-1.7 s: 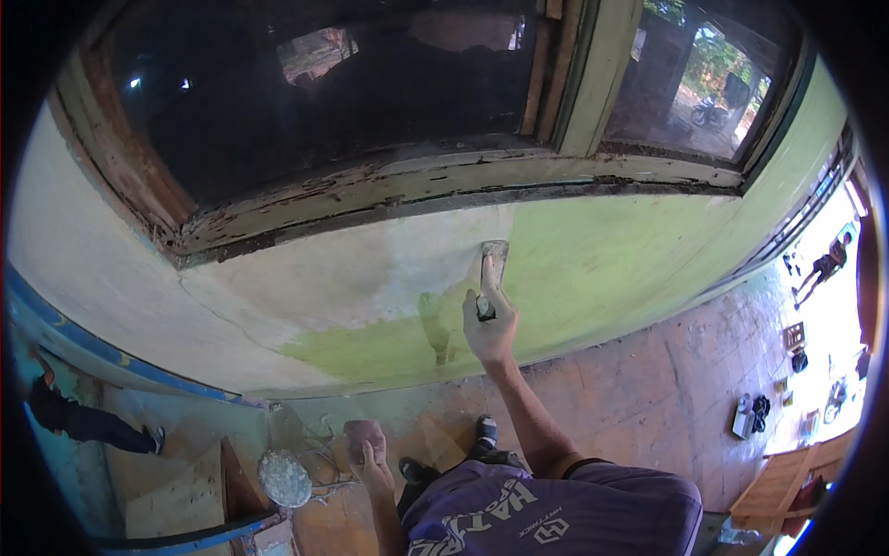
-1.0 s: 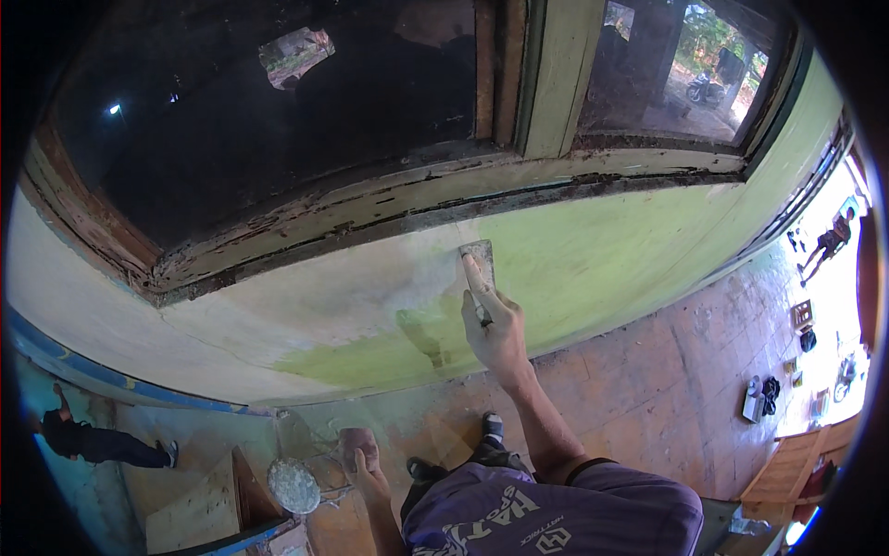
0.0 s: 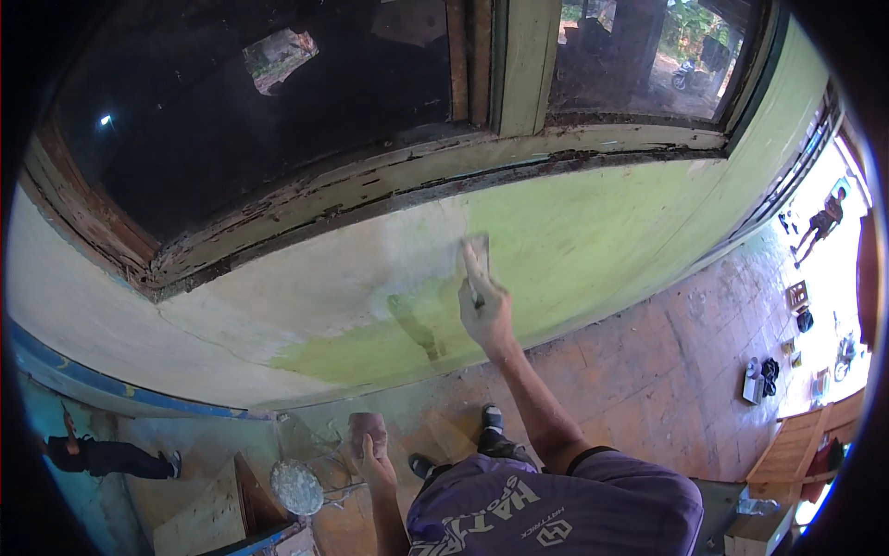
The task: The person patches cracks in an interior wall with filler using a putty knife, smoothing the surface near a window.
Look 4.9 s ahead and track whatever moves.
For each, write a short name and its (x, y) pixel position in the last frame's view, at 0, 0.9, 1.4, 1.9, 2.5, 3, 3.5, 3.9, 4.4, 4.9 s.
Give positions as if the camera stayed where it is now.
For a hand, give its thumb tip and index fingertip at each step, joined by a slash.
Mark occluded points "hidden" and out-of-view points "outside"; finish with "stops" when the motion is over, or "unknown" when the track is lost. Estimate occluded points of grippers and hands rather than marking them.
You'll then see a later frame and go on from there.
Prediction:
metal putty knife: (476, 271) (481, 225) (474, 252) (490, 245) (476, 291) (470, 283) (469, 281) (489, 238) (479, 224) (468, 257)
reddish sandpaper piece: (367, 434) (369, 437) (366, 437) (363, 439) (367, 434) (358, 442) (348, 447) (356, 440) (366, 432) (381, 422)
left hand: (366, 439)/(355, 427) (367, 439)/(357, 428) (361, 441)/(352, 432) (361, 442)/(352, 432) (362, 440)/(353, 429) (355, 448)/(345, 437) (346, 454)/(335, 445) (348, 446)/(344, 436) (358, 437)/(353, 429) (383, 431)/(364, 425)
right hand: (470, 295)/(467, 255) (471, 255)/(467, 211) (466, 276)/(464, 234) (481, 267)/(484, 226) (468, 295)/(471, 262) (459, 292)/(469, 257) (463, 286)/(471, 258) (475, 256)/(488, 214) (468, 256)/(468, 206) (461, 284)/(454, 239)

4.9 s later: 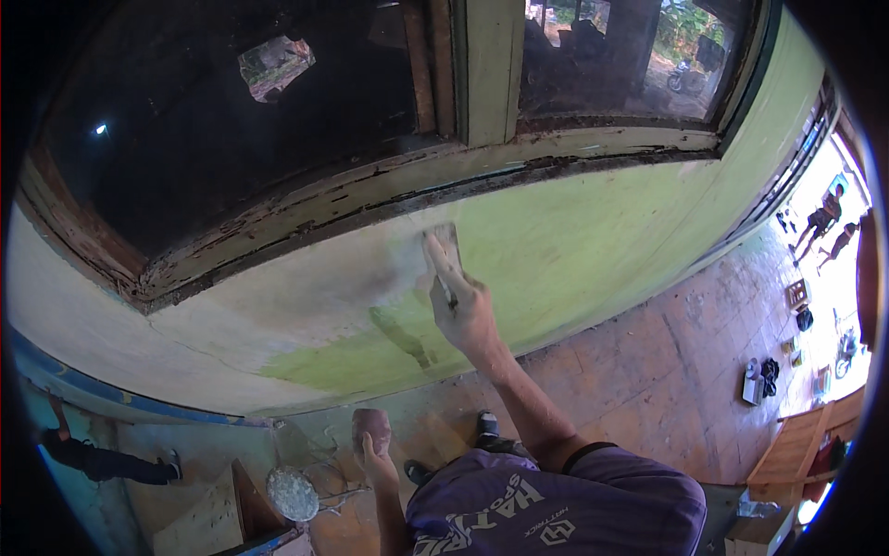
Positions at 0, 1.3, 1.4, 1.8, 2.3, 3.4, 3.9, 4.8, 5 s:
metal putty knife: (446, 267) (394, 404) (393, 413) (388, 410) (425, 323) (464, 317) (460, 308) (422, 318) (446, 284)
reddish sandpaper piece: (371, 430) (259, 412) (200, 394) (261, 330) (248, 312) (338, 415) (351, 408) (311, 401) (311, 401)
left hand: (372, 439)/(355, 432) (258, 423)/(251, 414) (211, 406)/(197, 396) (271, 329)/(261, 312) (267, 319)/(257, 299) (347, 431)/(333, 411) (345, 426)/(343, 418) (296, 411)/(303, 404) (300, 414)/(299, 403)
right hand: (440, 294)/(431, 249) (396, 413)/(391, 384) (394, 424)/(396, 394) (384, 402)/(389, 405) (435, 292)/(428, 306) (459, 291)/(458, 312) (461, 277)/(454, 300) (428, 274)/(421, 304) (451, 241)/(437, 274)

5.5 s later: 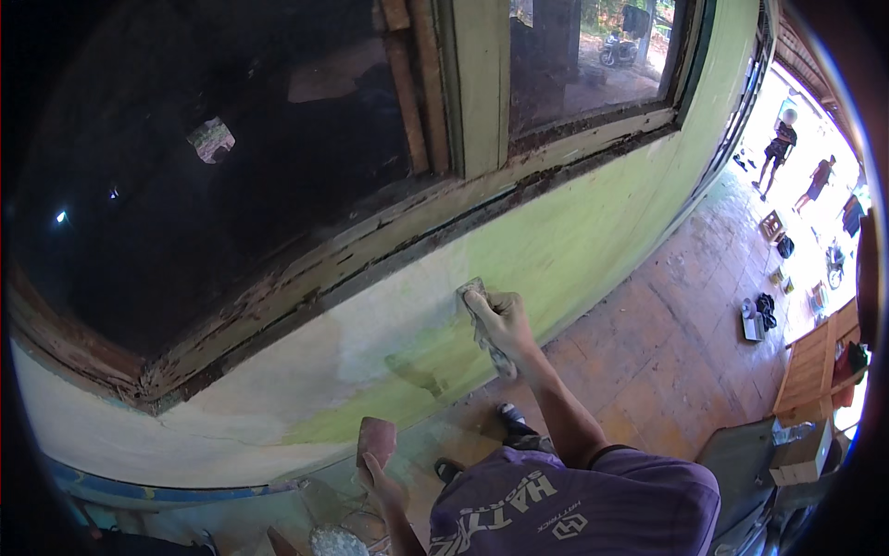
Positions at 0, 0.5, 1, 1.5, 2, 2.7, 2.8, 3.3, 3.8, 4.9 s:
metal putty knife: (485, 324) (484, 334) (485, 325) (485, 307) (492, 309) (480, 324) (484, 311) (498, 303) (493, 300) (483, 331)
reddish sandpaper piece: (376, 441) (394, 433) (396, 441) (379, 446) (370, 453) (378, 447) (377, 447) (377, 447) (387, 433) (473, 396)
left hand: (360, 457)/(360, 449) (384, 448)/(383, 440) (383, 457)/(384, 448) (367, 462)/(369, 452) (358, 468)/(359, 460) (364, 462)/(366, 453) (364, 461)/(367, 453) (364, 463)/(369, 454) (379, 451)/(377, 441) (477, 406)/(481, 384)
right hand: (472, 294)/(475, 321) (468, 312)/(476, 337) (473, 288)/(476, 320) (476, 268)/(474, 303) (475, 270)/(479, 304) (477, 273)/(475, 309) (482, 256)/(476, 293) (481, 250)/(480, 289) (479, 246)/(481, 289) (485, 338)/(476, 337)

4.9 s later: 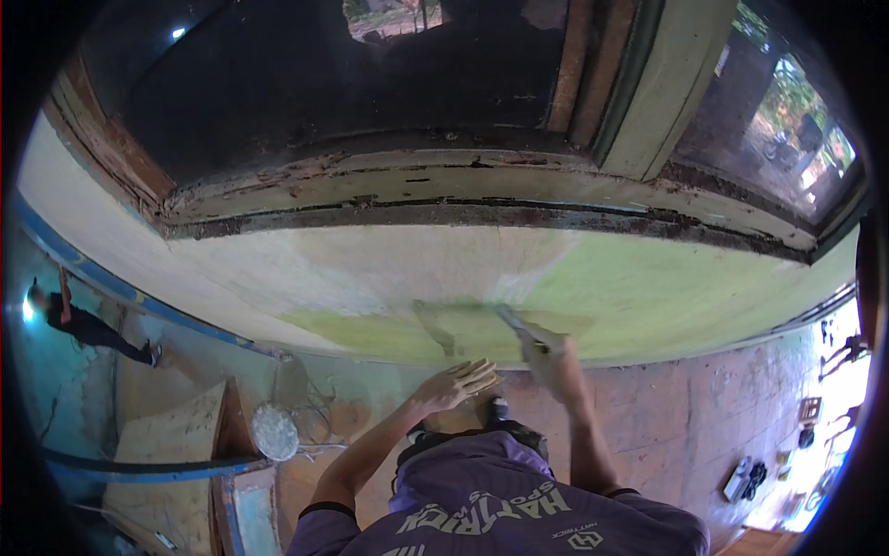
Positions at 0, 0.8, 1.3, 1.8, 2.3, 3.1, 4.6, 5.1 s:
metal putty knife: (524, 331) (485, 344) (469, 348) (449, 361) (456, 343) (451, 339) (433, 327) (452, 331)
reddish sandpaper piece: (476, 381) (430, 415) (392, 422) (344, 411) (335, 405) hidden hidden hidden
left hand: (474, 392)/(491, 375) (426, 428)/(424, 417) (386, 434)/(391, 422) (336, 417)/(342, 408) (323, 409)/(326, 402) (438, 366)/(448, 359) (437, 362)/(431, 350) (456, 364)/(449, 362)
right hand: (521, 339)/(514, 332) (478, 334)/(476, 342) (470, 334)/(462, 354) (455, 339)/(441, 357) (458, 324)/(449, 340) (444, 316)/(446, 309) (427, 329)/(422, 349) (451, 324)/(443, 349)

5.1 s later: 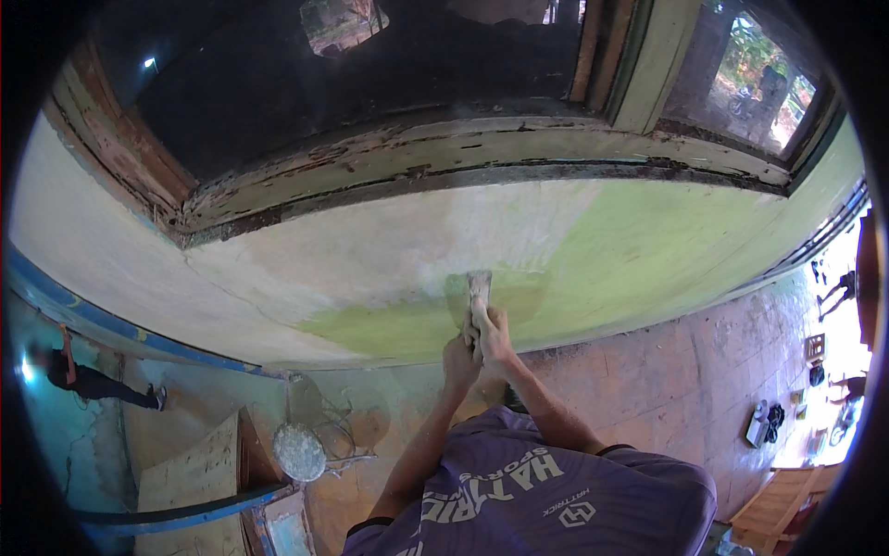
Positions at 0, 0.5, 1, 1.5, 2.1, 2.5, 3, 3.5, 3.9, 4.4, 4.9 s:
metal putty knife: (476, 309) (485, 317) (490, 323) (490, 326) (490, 300) (489, 331) (553, 284) (569, 268) (571, 261) (570, 269) (563, 248)
reddish sandpaper piece: hidden hidden hidden hidden hidden hidden (436, 420) (409, 393) (431, 388) (442, 380) (444, 379)
left hand: (485, 340)/(476, 342) (494, 345)/(486, 348) (502, 348)/(493, 355) (502, 349)/(491, 359) (512, 332)/(504, 338) (501, 361)/(498, 371) (424, 417)/(424, 418) (408, 402)/(397, 396) (433, 397)/(420, 397) (444, 387)/(430, 390) (448, 386)/(433, 386)
right hand: (477, 301)/(473, 327) (483, 308)/(481, 333) (488, 310)/(488, 336) (492, 315)/(490, 339) (490, 296)/(493, 319) (492, 324)/(490, 333) (557, 253)/(545, 271) (580, 237)/(561, 257) (574, 228)/(556, 254) (572, 228)/(558, 261) (566, 210)/(549, 243)

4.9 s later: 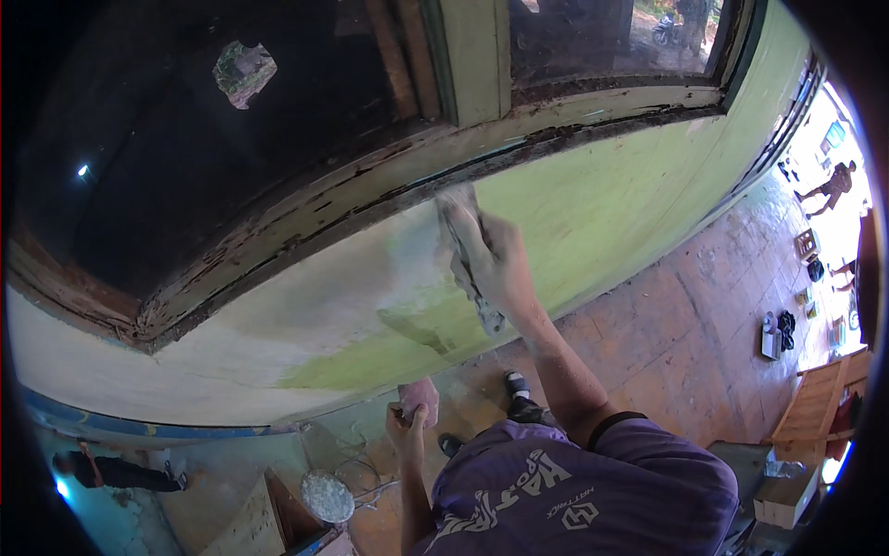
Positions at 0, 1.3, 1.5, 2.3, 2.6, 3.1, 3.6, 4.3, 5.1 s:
metal putty knife: (469, 257) (486, 290) (492, 298) (489, 295) (489, 288) (487, 265) (489, 254) (469, 292) (464, 276)
reddish sandpaper piece: (418, 400) (411, 408) (422, 394) (507, 344) (542, 320) hidden hidden (507, 345) (498, 328)
left hand: (423, 406)/(410, 409) (415, 413)/(404, 416) (427, 401)/(413, 403) (483, 346)/(491, 342) (509, 330)/(513, 341) (513, 313)/(516, 322) (526, 298)/(522, 307) (489, 324)/(490, 336) (483, 309)/(485, 316)
right hand: (460, 218)/(456, 256) (478, 257)/(477, 285) (485, 272)/(484, 296) (476, 268)/(476, 294) (484, 257)/(476, 271) (484, 235)/(490, 251) (478, 224)/(484, 241) (455, 249)/(462, 270) (460, 236)/(460, 254)

